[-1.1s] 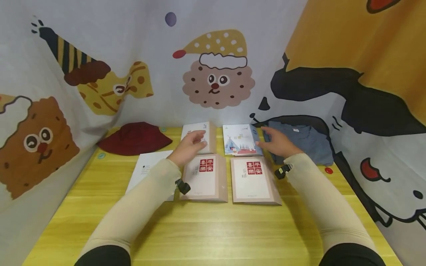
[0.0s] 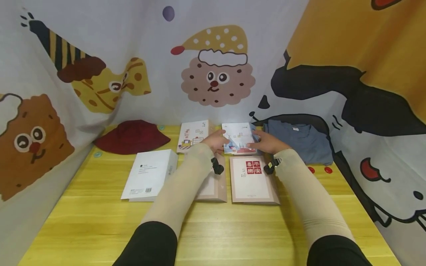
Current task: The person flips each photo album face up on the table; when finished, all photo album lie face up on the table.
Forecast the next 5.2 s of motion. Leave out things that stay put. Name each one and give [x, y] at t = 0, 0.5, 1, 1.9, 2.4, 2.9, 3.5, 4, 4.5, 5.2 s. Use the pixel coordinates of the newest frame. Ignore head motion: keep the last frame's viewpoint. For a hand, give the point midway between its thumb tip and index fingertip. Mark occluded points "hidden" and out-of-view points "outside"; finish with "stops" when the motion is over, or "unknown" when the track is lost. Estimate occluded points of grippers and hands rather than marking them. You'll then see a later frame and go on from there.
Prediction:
white photo album with blue illustration: [239, 138] [239, 138] [238, 136] [238, 134] [238, 131] [237, 128] [244, 127] [242, 134] [242, 137] [243, 138]
right hand: [252, 138] [251, 137] [249, 138] [247, 139] [243, 135] [237, 126] [247, 124] [257, 135] [257, 141] [243, 137]

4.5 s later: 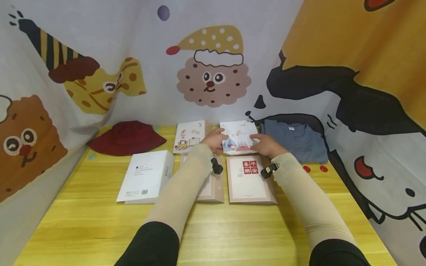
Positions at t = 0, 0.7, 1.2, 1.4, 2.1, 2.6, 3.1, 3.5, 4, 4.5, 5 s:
white photo album with yellow and red illustration: [191, 136] [191, 136] [191, 136] [191, 136] [192, 136] [191, 136] [190, 136] [190, 132] [191, 130] [196, 129] [196, 131]
left hand: [227, 133] [208, 122] [182, 123] [179, 127] [176, 136] [178, 136] [179, 135] [181, 130] [184, 124] [185, 117] [189, 133]
right hand: [253, 141] [240, 137] [217, 136] [209, 137] [202, 138] [201, 139] [201, 140] [200, 138] [197, 137] [194, 126] [205, 128]

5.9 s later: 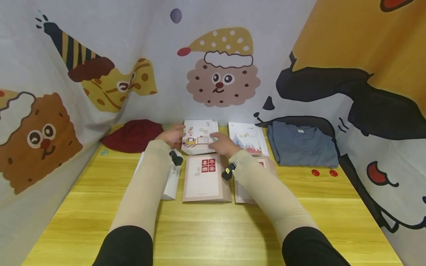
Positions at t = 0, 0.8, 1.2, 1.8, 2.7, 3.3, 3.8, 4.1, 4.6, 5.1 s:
white photo album with black writing: [155, 175] [155, 175] [155, 175] [154, 174] [154, 173] [155, 172] [163, 171] [168, 171] [163, 172] [157, 174]
left hand: [186, 129] [167, 131] [151, 144] [137, 161] [138, 169] [143, 159] [154, 159] [157, 164] [148, 167] [143, 168]
right hand: [210, 140] [204, 143] [188, 159] [169, 175] [167, 177] [167, 179] [168, 168] [169, 166] [173, 172] [170, 178]

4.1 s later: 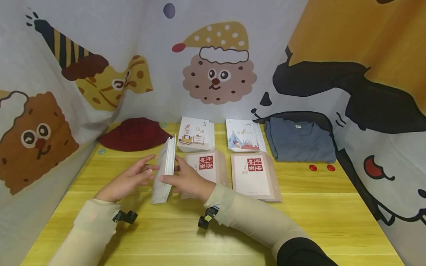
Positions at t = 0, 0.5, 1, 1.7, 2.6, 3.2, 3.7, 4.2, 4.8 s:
white photo album with black writing: [164, 169] [160, 170] [154, 172] stops
left hand: [153, 162] [145, 165] [141, 166] [149, 159] [189, 169] [193, 169] [195, 163] [198, 159] [202, 166]
right hand: [165, 164] [170, 170] [167, 176] [184, 163] [215, 174] [216, 173] [214, 173] [209, 173] [221, 170]

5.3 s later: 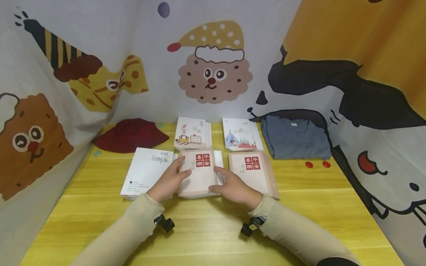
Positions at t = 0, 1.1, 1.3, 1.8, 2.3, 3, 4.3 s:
left hand: [188, 163] [202, 158] [219, 162] [238, 167] [244, 169] [242, 166] [253, 166]
right hand: [213, 176] [232, 167] [245, 162] [262, 166] [264, 168] [260, 169] [265, 161]

